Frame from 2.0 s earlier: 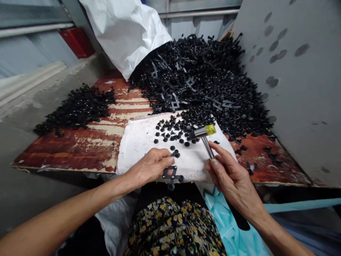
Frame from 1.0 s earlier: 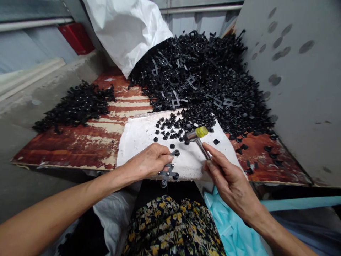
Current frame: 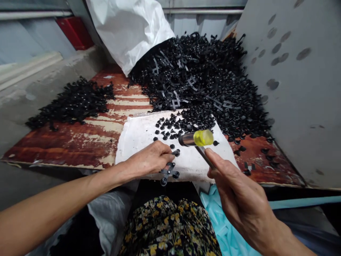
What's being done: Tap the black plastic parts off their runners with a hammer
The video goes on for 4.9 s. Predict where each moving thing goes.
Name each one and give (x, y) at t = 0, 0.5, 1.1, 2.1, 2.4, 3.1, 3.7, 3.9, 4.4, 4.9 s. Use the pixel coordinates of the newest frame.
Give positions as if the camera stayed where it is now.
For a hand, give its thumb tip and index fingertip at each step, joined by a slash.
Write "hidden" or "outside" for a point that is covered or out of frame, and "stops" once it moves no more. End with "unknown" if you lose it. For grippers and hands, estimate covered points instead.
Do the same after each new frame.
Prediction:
hammer with yellow and black tips: (208, 159) (205, 159) (209, 158) (207, 165) (217, 162) (214, 158) (214, 158) (212, 157) (204, 156) (191, 146)
black plastic runner: (168, 169) (169, 170) (171, 175) (169, 171) (163, 164) (168, 156) stops
left hand: (174, 158)/(166, 166) (174, 159)/(167, 167) (179, 166)/(170, 173) (177, 162)/(173, 175) (170, 156)/(166, 163) (166, 151)/(160, 159) (167, 152)/(161, 159) (165, 152)/(159, 158) stops
right hand: (214, 175)/(205, 148) (213, 176)/(201, 149) (199, 167)/(195, 153) (192, 167)/(193, 167) (205, 162)/(203, 164) (205, 156)/(204, 159) (205, 156)/(203, 159) (205, 157)/(202, 159) (201, 160)/(193, 148) (205, 162)/(188, 139)

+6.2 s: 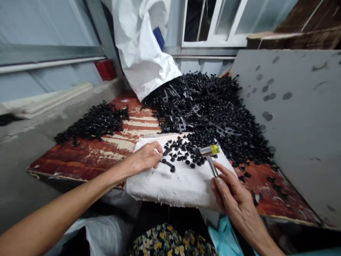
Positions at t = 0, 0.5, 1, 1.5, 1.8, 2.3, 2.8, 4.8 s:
hammer with yellow and black tips: (214, 172) (219, 171) (223, 169) (213, 175) (204, 176) (205, 177) (205, 177) (176, 160)
left hand: (162, 154)/(161, 156) (172, 122)/(170, 124) (165, 108)/(160, 109) (169, 159)/(164, 153) (163, 161)/(154, 164) (165, 162)/(155, 163) (164, 161)/(157, 163) (162, 163)/(157, 166)

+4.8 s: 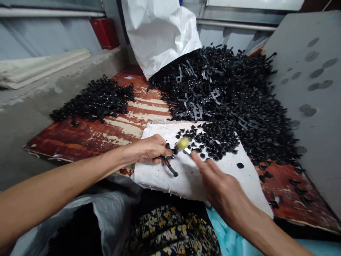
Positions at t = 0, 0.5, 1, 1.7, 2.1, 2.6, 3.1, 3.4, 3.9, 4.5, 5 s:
hammer with yellow and black tips: (193, 155) (193, 158) (195, 153) (218, 164) (218, 163) (217, 163) (217, 162) (209, 161) (212, 144) (190, 146) (228, 167)
black plastic runner: (167, 159) (173, 175) (171, 160) (163, 143) (163, 144) (164, 144) (164, 143) (165, 143) (165, 143) (166, 144) (175, 164)
left hand: (172, 155)/(167, 157) (181, 175)/(174, 177) (183, 152)/(173, 150) (170, 140)/(167, 141) (170, 140)/(167, 141) (170, 139)/(166, 142) (171, 139)/(165, 139) (170, 140)/(167, 139) (173, 141)/(167, 139) (173, 139)/(168, 140) (181, 156)/(177, 159)
right hand: (212, 177)/(200, 150) (184, 161)/(182, 157) (187, 150)/(186, 150) (213, 162)/(211, 160) (212, 161)/(211, 161) (211, 162)/(210, 160) (212, 162)/(209, 161) (209, 164)/(202, 153) (217, 162)/(211, 134) (206, 164)/(190, 142) (228, 172)/(223, 156)

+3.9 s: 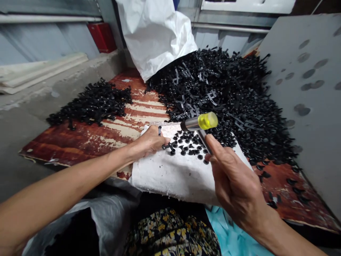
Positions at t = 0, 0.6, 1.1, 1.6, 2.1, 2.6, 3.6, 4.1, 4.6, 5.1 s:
hammer with yellow and black tips: (207, 145) (187, 147) (225, 167) (226, 168) (226, 167) (226, 167) (226, 166) (227, 167) (226, 167) (213, 165)
black plastic runner: (163, 144) (163, 145) (173, 166) stops
left hand: (170, 143)/(164, 140) (171, 140)/(165, 141) (179, 157)/(174, 160) (183, 156)/(177, 161) (184, 156)/(176, 162) (183, 155)/(177, 162) (183, 155)/(174, 162) (182, 155)/(175, 161) stops
right hand: (214, 163)/(206, 134) (204, 164)/(187, 143) (226, 172)/(220, 156) (226, 171)/(220, 154) (226, 172)/(220, 154) (227, 173)/(221, 155) (228, 172)/(221, 155) (227, 172)/(221, 155) (226, 172)/(220, 154) (219, 173)/(207, 154)

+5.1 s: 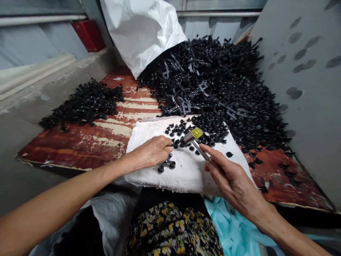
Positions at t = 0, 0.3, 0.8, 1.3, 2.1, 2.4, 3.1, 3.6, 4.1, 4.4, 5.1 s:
hammer with yellow and black tips: (204, 155) (192, 145) (203, 143) (190, 153) (195, 155) (216, 156) (215, 155) (214, 155) (200, 141) (206, 136) (206, 145)
black plastic runner: (167, 159) (166, 159) (166, 160) (176, 164) (176, 155) (173, 152) (173, 151) (171, 152) (173, 150) (173, 151) (168, 147)
left hand: (171, 149)/(164, 154) (171, 149)/(164, 154) (171, 150)/(163, 155) (178, 161)/(175, 165) (175, 149)/(169, 155) (174, 146)/(166, 153) (176, 145)/(167, 153) (173, 146)/(164, 151) (175, 145)/(167, 151) (175, 145)/(167, 151) (169, 139)/(163, 144)
right hand: (209, 163)/(197, 146) (206, 162)/(190, 139) (212, 163)/(196, 135) (189, 159)/(185, 146) (189, 156)/(188, 147) (212, 155)/(212, 148) (212, 155)/(212, 149) (212, 154)/(209, 148) (208, 158)/(194, 134) (213, 157)/(201, 127) (208, 152)/(201, 136)

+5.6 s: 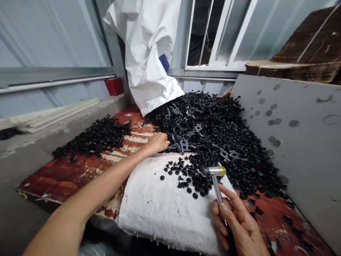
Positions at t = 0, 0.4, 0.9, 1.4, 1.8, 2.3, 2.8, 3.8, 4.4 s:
hammer with yellow and black tips: (219, 196) (227, 197) (236, 199) (231, 200) (230, 207) (233, 198) (237, 209) (237, 210) (236, 208)
left hand: (167, 141)/(164, 142) (165, 141)/(166, 143) (202, 187)/(207, 177) (167, 192)/(180, 186) (165, 203)/(170, 189) (166, 191)/(176, 178) (167, 185)/(173, 170) (192, 214)/(201, 193) (153, 216)/(166, 193)
right hand: (219, 198)/(217, 185) (229, 200)/(225, 187) (237, 198)/(233, 186) (239, 199)/(230, 184) (234, 200)/(234, 187) (236, 200)/(228, 182) (245, 207)/(237, 188) (238, 204)/(239, 191) (237, 205)/(239, 192)

